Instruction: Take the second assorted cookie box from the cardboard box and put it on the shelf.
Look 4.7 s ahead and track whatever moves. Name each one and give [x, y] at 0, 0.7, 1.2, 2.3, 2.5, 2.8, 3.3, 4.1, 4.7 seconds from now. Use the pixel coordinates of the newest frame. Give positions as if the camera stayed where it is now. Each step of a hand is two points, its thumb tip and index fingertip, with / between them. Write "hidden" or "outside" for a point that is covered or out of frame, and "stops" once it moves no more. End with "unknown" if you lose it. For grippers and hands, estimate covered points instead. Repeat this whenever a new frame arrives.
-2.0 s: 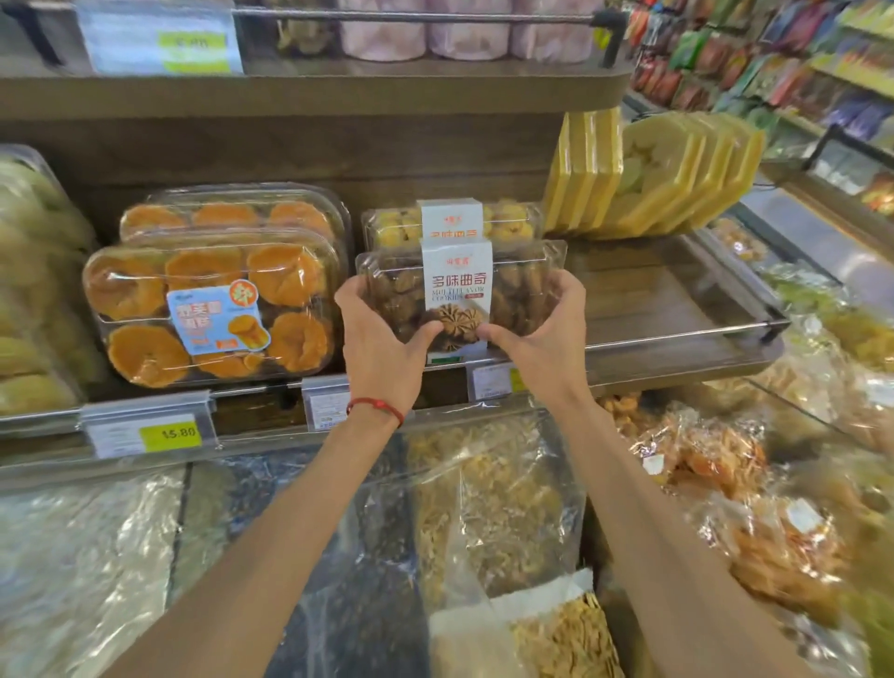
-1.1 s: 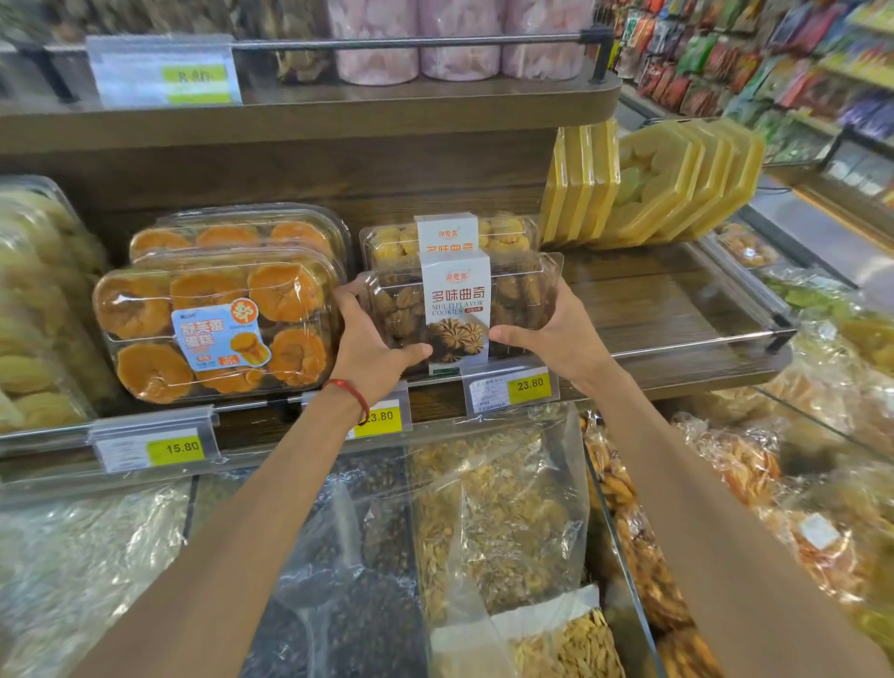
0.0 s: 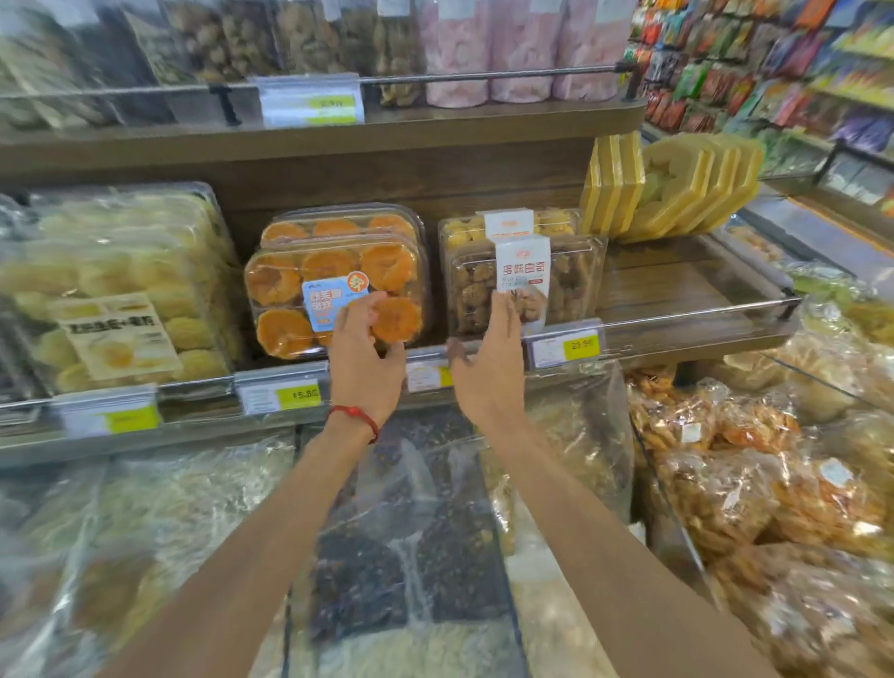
clear box of yellow swirl cookies: [115, 316] [115, 316] [115, 316] [115, 316] [115, 316] [115, 316] [164, 309] [165, 310] [131, 312]
left hand: [397, 337]/[384, 293] [314, 338]/[255, 277] [313, 329]/[252, 273] [233, 359]/[199, 311] [148, 378]/[116, 334] [58, 375]/outside [71, 354]/[16, 314] [95, 366]/[10, 319] [6, 401]/outside
right hand: [454, 335]/[501, 288] [350, 330]/[417, 261] [360, 322]/[420, 257] [311, 352]/[321, 322] [230, 371]/[243, 336] [131, 358]/[209, 301] [120, 347]/[216, 279] [139, 347]/[220, 287] [108, 375]/[177, 317]

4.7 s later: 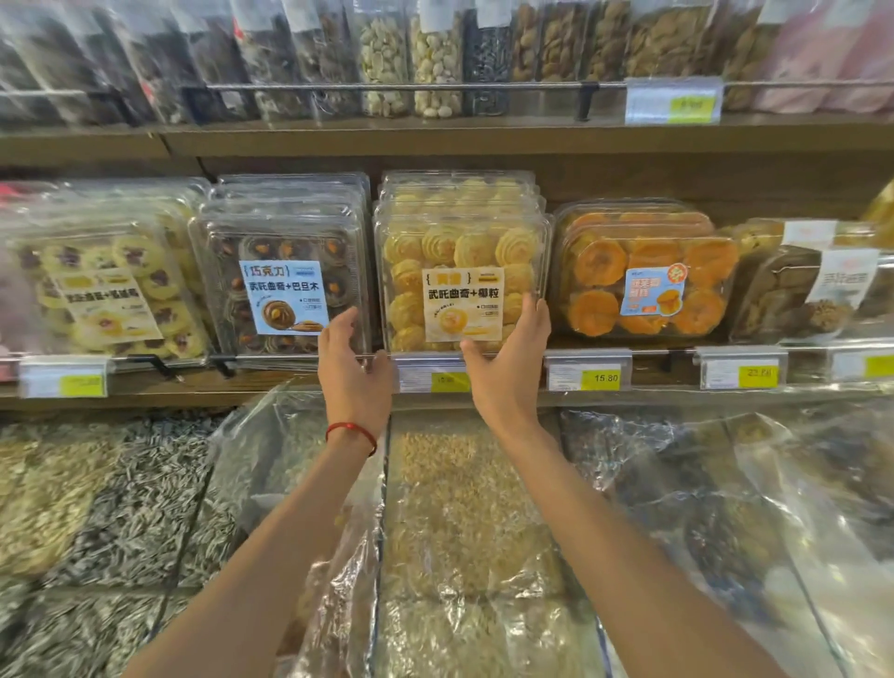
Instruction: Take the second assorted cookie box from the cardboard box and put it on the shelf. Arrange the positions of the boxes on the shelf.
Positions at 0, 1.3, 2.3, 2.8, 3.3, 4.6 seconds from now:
left hand: [380, 351]/[353, 308] [255, 333]/[196, 276] [233, 342]/[188, 289] [243, 392]/[235, 352] [275, 606]/[298, 571] unknown
right hand: [466, 339]/[528, 293] [300, 331]/[368, 273] [301, 335]/[371, 280] [301, 380]/[342, 340] [268, 633]/[309, 613] unknown

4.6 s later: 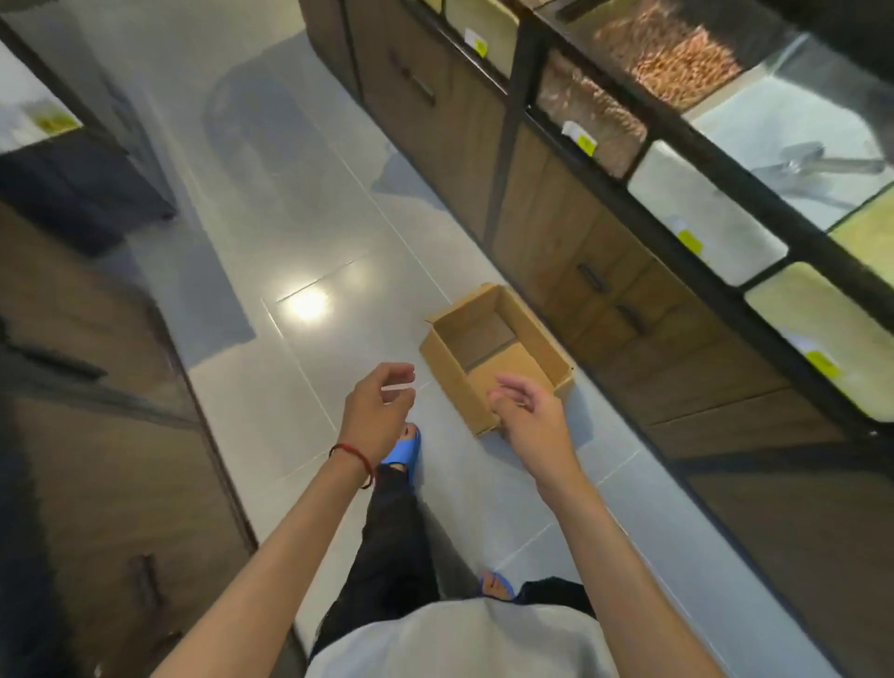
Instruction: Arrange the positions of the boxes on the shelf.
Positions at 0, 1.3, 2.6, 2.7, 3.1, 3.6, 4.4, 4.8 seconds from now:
open brown cardboard box: [494, 358] [507, 343] [506, 369] [509, 377] [531, 463] outside outside outside
left hand: [405, 392]/[413, 370] [464, 319]/[463, 304] [490, 287]/[502, 285] [497, 287]/[513, 286] [556, 351]/[576, 346] [682, 539]/[708, 535] outside outside
right hand: [495, 389]/[494, 375] [525, 389]/[541, 393] [519, 462]/[547, 466] [509, 480]/[544, 486] [485, 621]/[528, 632] outside outside outside

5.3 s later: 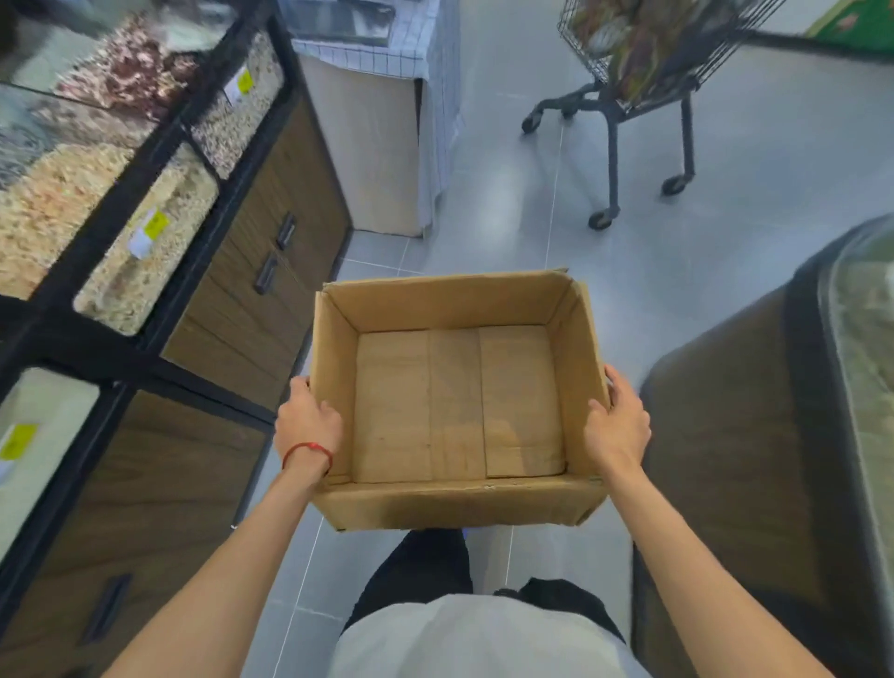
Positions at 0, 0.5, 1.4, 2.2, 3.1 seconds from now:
open brown cardboard box: [458, 400] [470, 240] [379, 207] [378, 251] [369, 271]
left hand: [321, 405]/[312, 392] [366, 272]/[354, 261] [347, 270]/[334, 271] [375, 302]/[364, 311] [373, 309]/[361, 312]
right hand: [596, 406]/[600, 368] [574, 224]/[568, 198] [433, 158]/[420, 150] [407, 206]/[394, 203] [400, 231]/[388, 232]

